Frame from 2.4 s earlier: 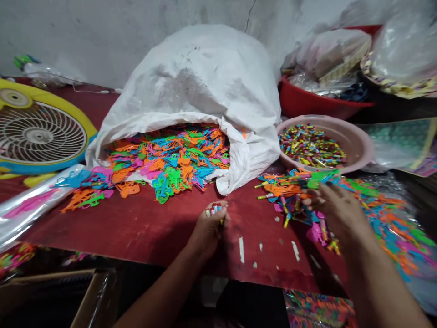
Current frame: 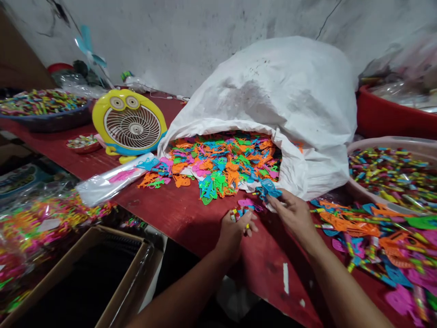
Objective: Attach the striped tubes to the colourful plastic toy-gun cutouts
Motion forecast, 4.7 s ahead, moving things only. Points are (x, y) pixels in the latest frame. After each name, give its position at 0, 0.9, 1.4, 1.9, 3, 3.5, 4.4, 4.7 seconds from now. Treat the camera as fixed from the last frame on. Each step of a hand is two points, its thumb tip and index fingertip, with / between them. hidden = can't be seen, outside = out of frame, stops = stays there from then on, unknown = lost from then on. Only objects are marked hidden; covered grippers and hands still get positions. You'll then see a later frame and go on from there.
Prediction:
bunch of striped tubes: (240, 216) (271, 239) (270, 230) (274, 236) (276, 241) (282, 246) (238, 221) (244, 223)
blue toy-gun cutout: (268, 190) (290, 253) (295, 235) (316, 239) (304, 247) (305, 243) hidden hidden
pink and blue toy-gun cutout: (246, 204) (246, 204) (246, 204) (246, 204) (246, 204) (246, 204) (245, 204) (263, 223)
left hand: (253, 211)/(253, 217) (286, 243)/(280, 244) (290, 237)/(284, 246) (295, 246)/(289, 241) (285, 251)/(280, 248) (289, 250)/(290, 251) (254, 218)/(252, 215) (261, 220)/(257, 223)
right hand: (269, 197)/(265, 198) (295, 244)/(293, 249) (293, 244)/(293, 240) (307, 247)/(301, 256) (295, 251)/(290, 253) (294, 247)/(293, 259) (261, 213)/(253, 209) (269, 232)/(264, 229)

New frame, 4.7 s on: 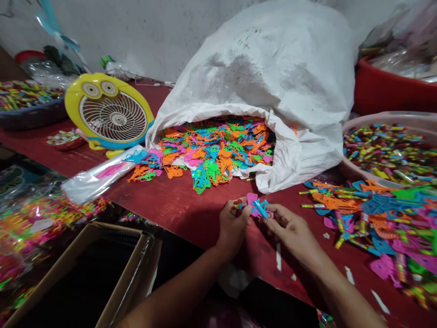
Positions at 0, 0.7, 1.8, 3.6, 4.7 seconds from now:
bunch of striped tubes: (238, 209) (255, 215) (264, 224) (240, 204) (240, 205)
pink and blue toy-gun cutout: (258, 208) (290, 222) (291, 229) hidden hidden
left hand: (254, 205)/(251, 208) (274, 216)/(272, 220) (277, 226)/(280, 224) (251, 205)/(249, 200) (252, 201)/(249, 205)
right hand: (263, 216)/(258, 213) (288, 229)/(282, 224) (289, 236)/(290, 244) unknown

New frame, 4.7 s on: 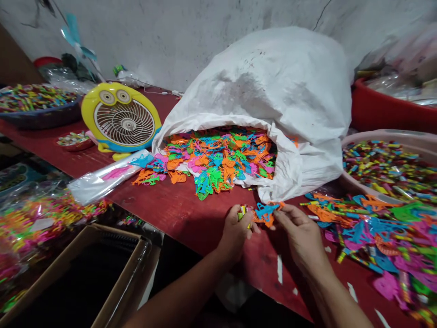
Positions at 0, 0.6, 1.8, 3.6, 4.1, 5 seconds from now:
bunch of striped tubes: (242, 213) (256, 219) (265, 230) (250, 222) (241, 219) (239, 205)
orange and blue toy-gun cutout: (267, 213) (283, 231) (294, 237) hidden hidden hidden
left hand: (254, 210)/(251, 214) (271, 223)/(265, 228) (279, 237)/(271, 237) (257, 207)/(253, 202) (244, 201)/(246, 203) (246, 202)/(245, 209)
right hand: (275, 210)/(275, 209) (297, 240)/(286, 217) (293, 236)/(292, 239) unknown

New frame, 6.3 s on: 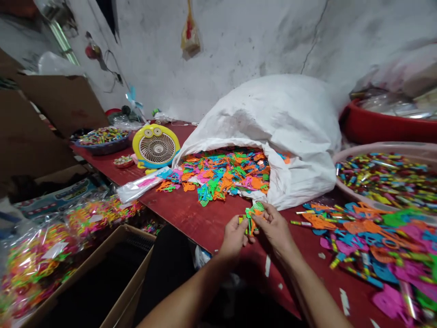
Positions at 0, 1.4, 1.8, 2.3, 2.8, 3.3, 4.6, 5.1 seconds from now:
bunch of striped tubes: (242, 220) (253, 234) (255, 237) (249, 236) (232, 215) (232, 216) (250, 229) (251, 233)
green and orange toy-gun cutout: (254, 215) (276, 238) (272, 236) (303, 231) hidden hidden hidden hidden
pink and green toy-gun cutout: hidden hidden hidden hidden hidden hidden (262, 237) (269, 229)
left hand: (249, 217)/(250, 222) (262, 238)/(263, 238) (261, 238)/(265, 242) (258, 234)/(263, 231) (233, 215)/(238, 223) (234, 214)/(239, 218) (259, 231)/(255, 239) (263, 240)/(265, 235)
right hand: (253, 213)/(255, 205) (272, 242)/(273, 252) (270, 241)/(273, 254) (306, 227)/(306, 235) (322, 197)/(323, 190) (246, 188)/(246, 189) (263, 231)/(263, 231) (272, 224)/(272, 217)

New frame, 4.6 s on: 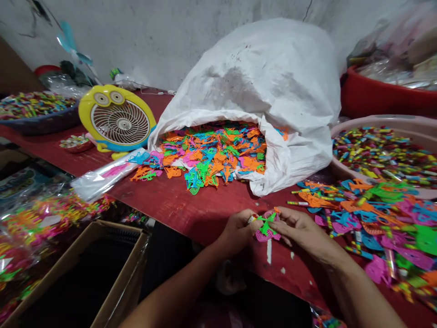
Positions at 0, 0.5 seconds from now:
pink and green toy-gun cutout: (268, 227) (276, 218)
left hand: (265, 222)/(259, 229) (270, 230)/(270, 223)
right hand: (270, 222)/(267, 219) (280, 214)/(277, 203)

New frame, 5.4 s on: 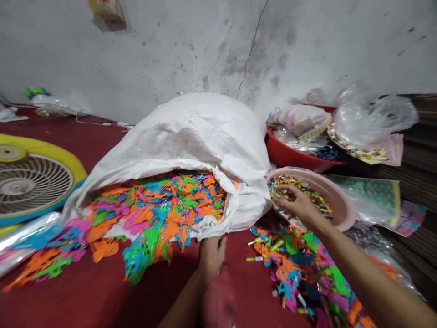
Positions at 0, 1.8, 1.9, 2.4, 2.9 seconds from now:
handful of striped tubes: (281, 191) (225, 268) stops
yellow-green striped tube: hidden (241, 297) (242, 296) (239, 301) (233, 316)
left hand: (226, 237)/(228, 237) outside outside outside (115, 311)/(108, 317)
right hand: (277, 201)/(274, 192) (248, 310)/(246, 300) (248, 310)/(246, 299) (243, 317)/(244, 309) outside/(230, 316)

